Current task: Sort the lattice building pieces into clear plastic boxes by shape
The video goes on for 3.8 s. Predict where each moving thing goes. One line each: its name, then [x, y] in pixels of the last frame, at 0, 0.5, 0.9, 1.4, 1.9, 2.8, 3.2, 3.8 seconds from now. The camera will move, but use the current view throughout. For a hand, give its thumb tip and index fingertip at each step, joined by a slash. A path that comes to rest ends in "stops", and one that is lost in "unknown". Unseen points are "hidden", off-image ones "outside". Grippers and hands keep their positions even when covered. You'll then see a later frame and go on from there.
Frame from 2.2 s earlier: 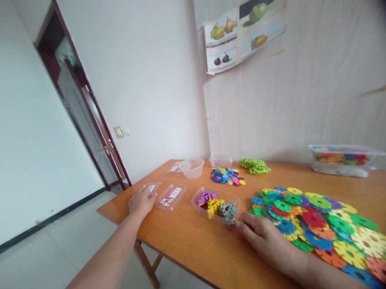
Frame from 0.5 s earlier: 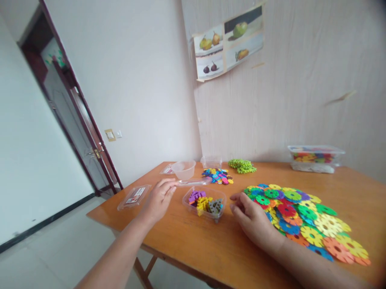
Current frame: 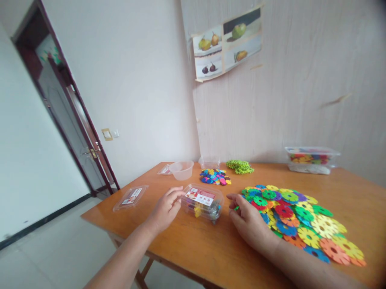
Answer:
clear plastic lid with label: [201, 196] [202, 198] [203, 201] [202, 201] [202, 200] [196, 208] [195, 210] [198, 213]
clear box of purple, yellow and gray pieces: [202, 206] [202, 206] [202, 208] [201, 208] [202, 207] [196, 218] [195, 218] [199, 223]
left hand: [180, 199]/[186, 196] [182, 195]/[185, 193] [184, 198]/[185, 195] [183, 199]/[185, 196] [183, 196]/[185, 196] [182, 200]/[183, 196] [173, 209]/[174, 211] [177, 207]/[177, 209]
right hand: [233, 212]/[227, 199] [229, 220]/[215, 202] [230, 221]/[216, 204] [227, 218]/[216, 206] [223, 201]/[222, 195] [208, 232]/[203, 232] [223, 196]/[220, 191] [223, 208]/[223, 208]

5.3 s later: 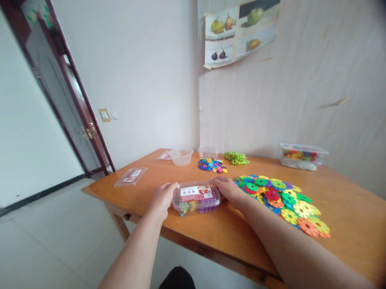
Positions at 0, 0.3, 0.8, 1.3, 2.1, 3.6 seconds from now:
clear plastic lid with label: [197, 193] [197, 194] [197, 194] [197, 194] [197, 194] [312, 155]
clear box of purple, yellow and gray pieces: [197, 201] [197, 202] [197, 203] [197, 203] [198, 203] [310, 162]
right hand: [211, 181]/[213, 186] [210, 181]/[212, 186] [210, 182]/[212, 187] [211, 181]/[214, 189] [212, 197]/[217, 201] [329, 163]/[326, 167]

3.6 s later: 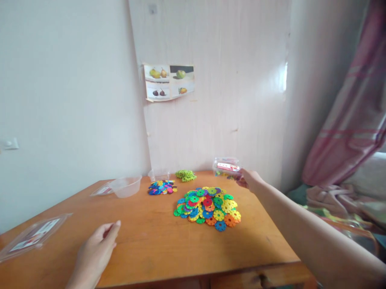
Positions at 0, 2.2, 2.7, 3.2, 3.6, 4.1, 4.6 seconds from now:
clear plastic lid with label: [228, 166] [230, 172] stops
left hand: [123, 223]/[120, 229] [123, 222]/[118, 231] [124, 223]/[120, 231] [127, 220]/[122, 229] [126, 221]/[124, 230] [127, 224]/[125, 233] [137, 194]/[138, 199]
right hand: [236, 170]/[236, 173] [241, 175]/[242, 177] [234, 178]/[234, 174] [233, 178]/[232, 174] [231, 178]/[232, 174] [227, 180]/[227, 176] [197, 179]/[196, 168]

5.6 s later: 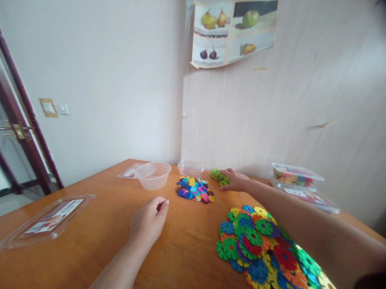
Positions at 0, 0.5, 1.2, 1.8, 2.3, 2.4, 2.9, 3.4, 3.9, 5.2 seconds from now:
large bunch of green lattice pieces: [221, 177] [224, 182] [224, 179] [155, 242] [160, 243] [161, 245] [157, 218] [145, 221] [150, 227] [150, 227]
handful of green lattice pieces: hidden hidden [214, 176] [214, 176] [214, 176] [214, 176] [212, 173] [209, 175] [157, 220] [157, 220]
left hand: [167, 202]/[165, 210] [167, 202]/[165, 210] [166, 201]/[164, 210] [156, 194]/[156, 202] [165, 197]/[165, 198] [176, 222]/[176, 204] [167, 209]/[162, 200] [149, 197]/[149, 195] [143, 192]/[143, 197] [140, 192]/[140, 196]
right hand: [221, 190]/[220, 172] [226, 192]/[220, 178] [221, 186]/[217, 178] [150, 272]/[148, 226] [210, 173]/[211, 163] [213, 175]/[212, 164] [215, 181]/[211, 174] [210, 184]/[204, 177] [166, 205]/[167, 187] [226, 181]/[225, 179]

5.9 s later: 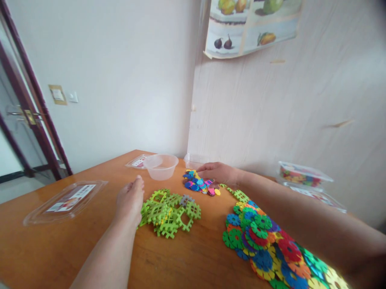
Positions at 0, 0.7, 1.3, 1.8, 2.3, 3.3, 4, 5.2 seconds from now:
large bunch of green lattice pieces: [160, 213] [160, 213] [160, 213] [160, 213] [160, 213] [160, 213] [177, 218] [172, 216]
few green lattice pieces: [236, 193] [234, 189] [227, 184] [232, 187] [234, 191] [195, 227] [201, 225] hidden
right hand: [198, 177]/[197, 177] [232, 191]/[234, 188] [224, 190]/[218, 179] [229, 189]/[226, 182] [228, 194]/[225, 187] [196, 233]/[196, 223] [202, 255]/[198, 256] [205, 248]/[202, 250]

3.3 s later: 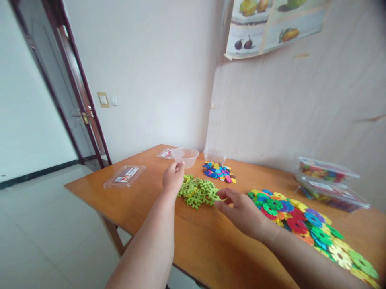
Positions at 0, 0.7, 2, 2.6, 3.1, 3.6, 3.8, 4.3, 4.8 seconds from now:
large bunch of green lattice pieces: [195, 191] [201, 193] [197, 192] [191, 193] [185, 191] [181, 188] stops
right hand: [216, 202]/[216, 197] [221, 216]/[218, 218] [223, 213]/[220, 216] [224, 212]/[220, 211] [209, 204]/[209, 192] [200, 204]/[195, 195] [204, 203]/[199, 197] [205, 193]/[198, 188] [206, 208]/[207, 197]

